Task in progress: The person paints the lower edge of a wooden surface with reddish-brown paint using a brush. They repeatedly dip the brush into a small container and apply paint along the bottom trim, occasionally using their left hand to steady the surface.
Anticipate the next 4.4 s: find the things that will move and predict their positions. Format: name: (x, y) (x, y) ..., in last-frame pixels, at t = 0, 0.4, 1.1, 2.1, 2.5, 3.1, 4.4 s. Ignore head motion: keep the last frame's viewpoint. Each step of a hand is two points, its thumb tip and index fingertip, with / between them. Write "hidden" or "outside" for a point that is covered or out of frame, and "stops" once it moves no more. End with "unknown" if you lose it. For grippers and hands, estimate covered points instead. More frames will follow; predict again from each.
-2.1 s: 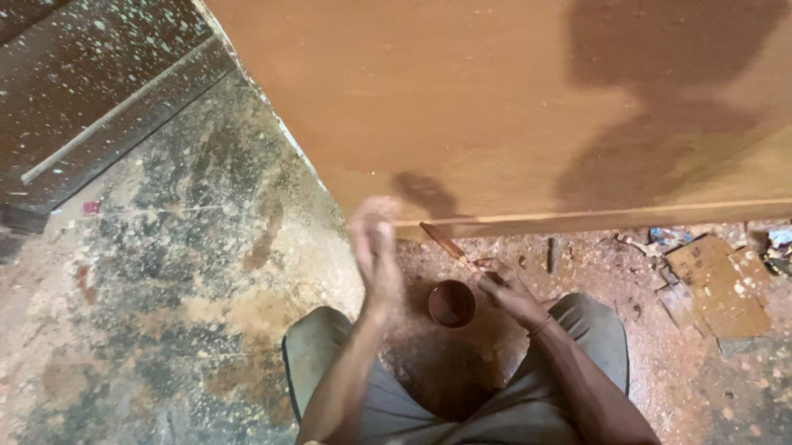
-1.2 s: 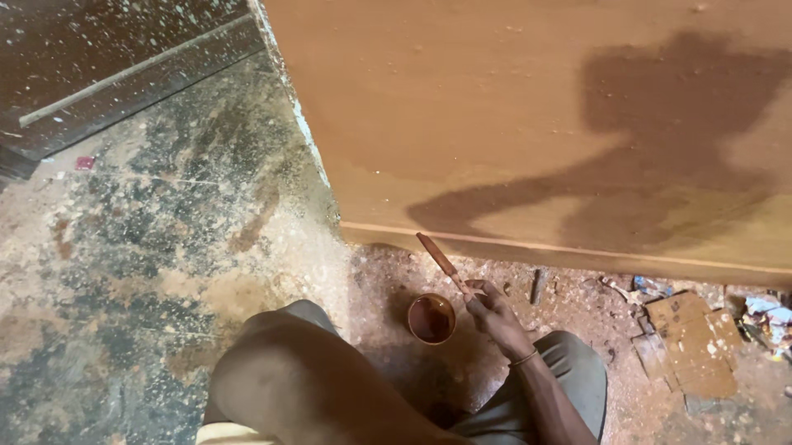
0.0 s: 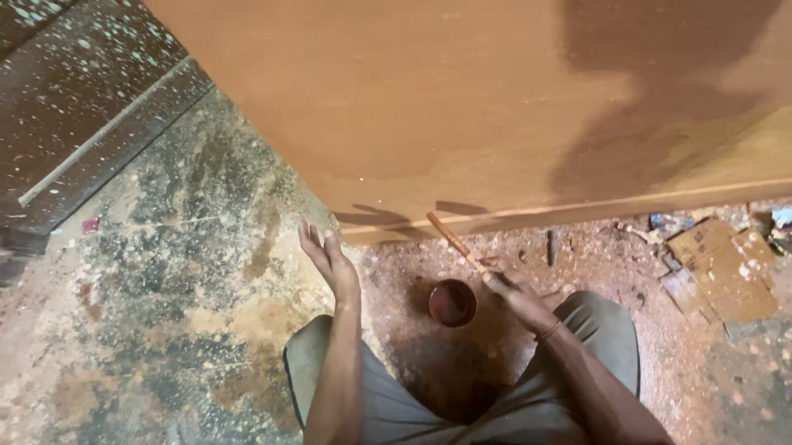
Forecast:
flat paintbrush with wooden handle: (459, 245) (460, 231) (409, 249) (388, 262) (559, 249) (434, 238) (393, 272)
left hand: (331, 235)/(303, 223) (344, 237)/(325, 217) (322, 231)/(329, 209) (330, 232)/(330, 207) (338, 231)/(331, 208) (335, 228)/(331, 202) (316, 228)/(330, 206)
right hand: (484, 279)/(478, 266) (483, 267)/(479, 251) (414, 285)/(409, 280) (406, 284)/(404, 279) (555, 265)/(553, 263) (446, 286)/(443, 271) (399, 295)/(401, 279)

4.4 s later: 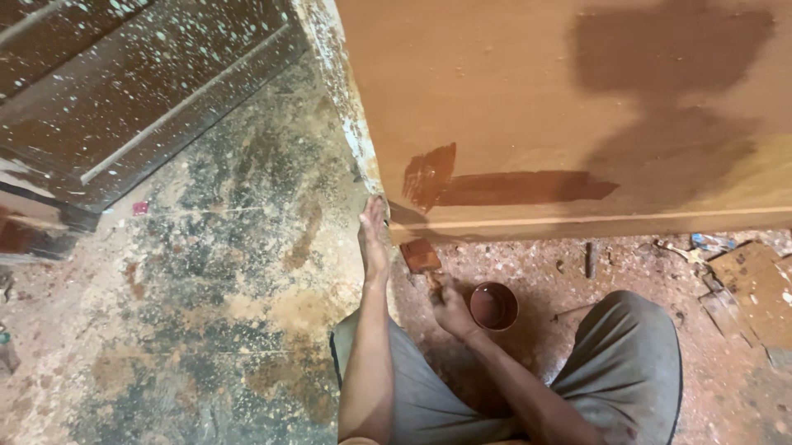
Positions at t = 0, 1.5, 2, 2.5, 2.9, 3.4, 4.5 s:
flat paintbrush with wooden handle: (426, 265) (486, 172) (455, 234) (492, 190) (474, 235) (511, 192) (503, 248)
right hand: (430, 287)/(433, 272) (491, 242)/(501, 212) (465, 269)/(460, 255) (496, 252)/(525, 221) (496, 286)/(497, 251) (516, 252)/(517, 226) (506, 276)/(512, 255)

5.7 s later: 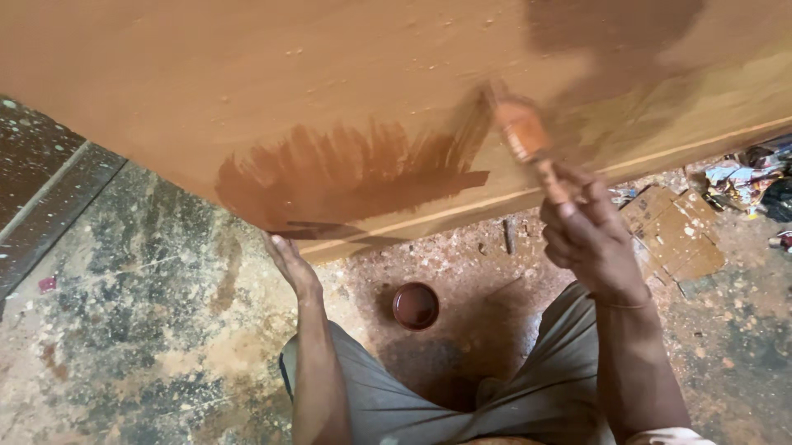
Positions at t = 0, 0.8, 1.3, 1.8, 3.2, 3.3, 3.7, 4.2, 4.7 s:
flat paintbrush with wooden handle: (527, 142) (568, 132) (528, 201) (557, 162) (534, 151) (538, 143) (460, 222) (438, 203) (399, 225)
left hand: (274, 237)/(261, 225) (277, 241)/(260, 231) (278, 240)/(260, 233) (275, 241)/(259, 233) (279, 237)/(273, 222) (280, 237)/(275, 221) (274, 238)/(282, 221) (277, 224)/(275, 201) (279, 231)/(275, 200)
right hand: (564, 206)/(552, 172) (607, 192)/(591, 162) (535, 225)/(534, 208) (564, 204)/(564, 178) (561, 211)/(556, 180) (558, 211)/(561, 180) (479, 257)/(470, 237) (448, 250)/(453, 218) (411, 268)/(405, 257)

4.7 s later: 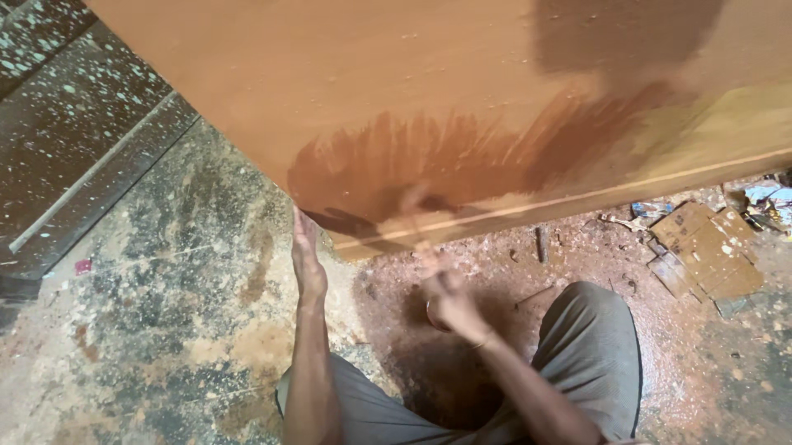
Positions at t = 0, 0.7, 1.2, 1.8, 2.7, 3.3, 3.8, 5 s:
flat paintbrush with wooden handle: (418, 232) (536, 195) (580, 167) (408, 194) (491, 175) (402, 216) (564, 181) (551, 204)
right hand: (429, 278)/(423, 266) (544, 229)/(531, 210) (577, 213)/(582, 191) (440, 237)/(431, 215) (503, 222)/(500, 201) (442, 258)/(433, 222) (552, 220)/(567, 213) (544, 236)/(554, 214)

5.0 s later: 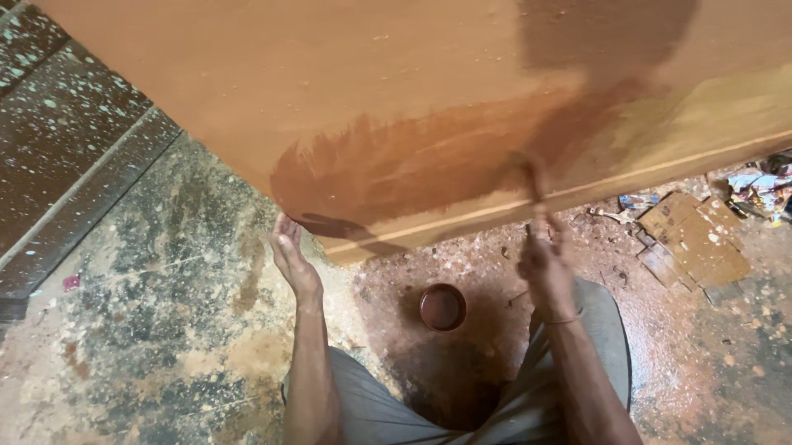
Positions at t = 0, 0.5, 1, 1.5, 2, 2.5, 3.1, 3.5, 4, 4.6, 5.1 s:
flat paintbrush with wooden handle: (537, 198) (404, 244) (511, 176) (420, 255) (416, 190) (383, 238) (350, 248) (336, 195) (331, 229) (387, 150) (418, 233)
left hand: (278, 234)/(281, 212) (282, 234)/(282, 213) (285, 234)/(283, 213) (289, 231)/(289, 209) (295, 232)/(300, 209) (294, 232)/(304, 210) (281, 238)/(290, 211) (275, 239)/(281, 212) (270, 245)/(274, 214) (289, 238)/(292, 212) (310, 230)/(303, 207)
right hand: (532, 230)/(541, 207) (432, 276)/(425, 262) (502, 251)/(517, 221) (433, 285)/(433, 265) (433, 274)/(437, 235) (402, 274)/(398, 265) (371, 284)/(356, 263) (388, 236)/(366, 208) (373, 274)/(352, 240) (415, 252)/(410, 194) (439, 273)/(437, 256)

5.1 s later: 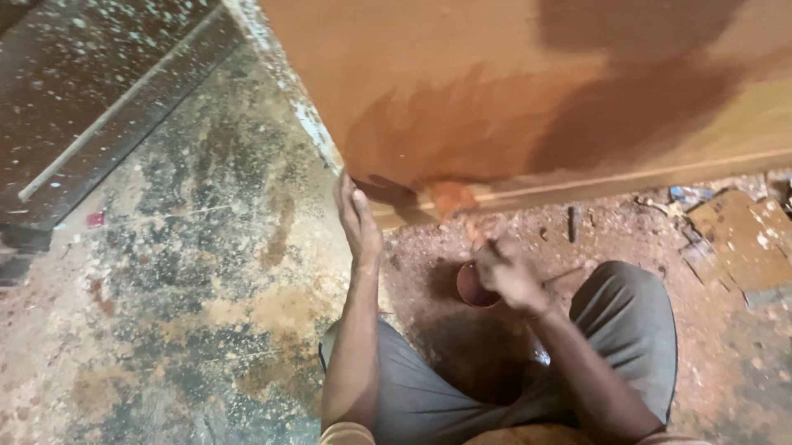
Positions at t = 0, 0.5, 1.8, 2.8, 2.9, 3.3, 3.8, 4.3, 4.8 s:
flat paintbrush with wooden handle: (460, 206) (496, 188) (523, 209) (637, 178) (567, 187) (669, 178) (634, 165) (544, 177) (559, 172)
left hand: (357, 192)/(348, 169) (348, 191)/(337, 176) (332, 190)/(324, 177) (326, 196)/(324, 181) (325, 196)/(323, 183) (328, 196)/(325, 180) (328, 196)/(326, 179) (330, 192)/(329, 175) (334, 190)/(335, 176)
right hand: (480, 247)/(478, 231) (505, 234)/(509, 209) (537, 238)/(541, 236) (620, 212)/(620, 204) (567, 230)/(568, 215) (641, 206)/(648, 200) (631, 197)/(635, 188) (575, 224)/(572, 203) (570, 224)/(577, 199)

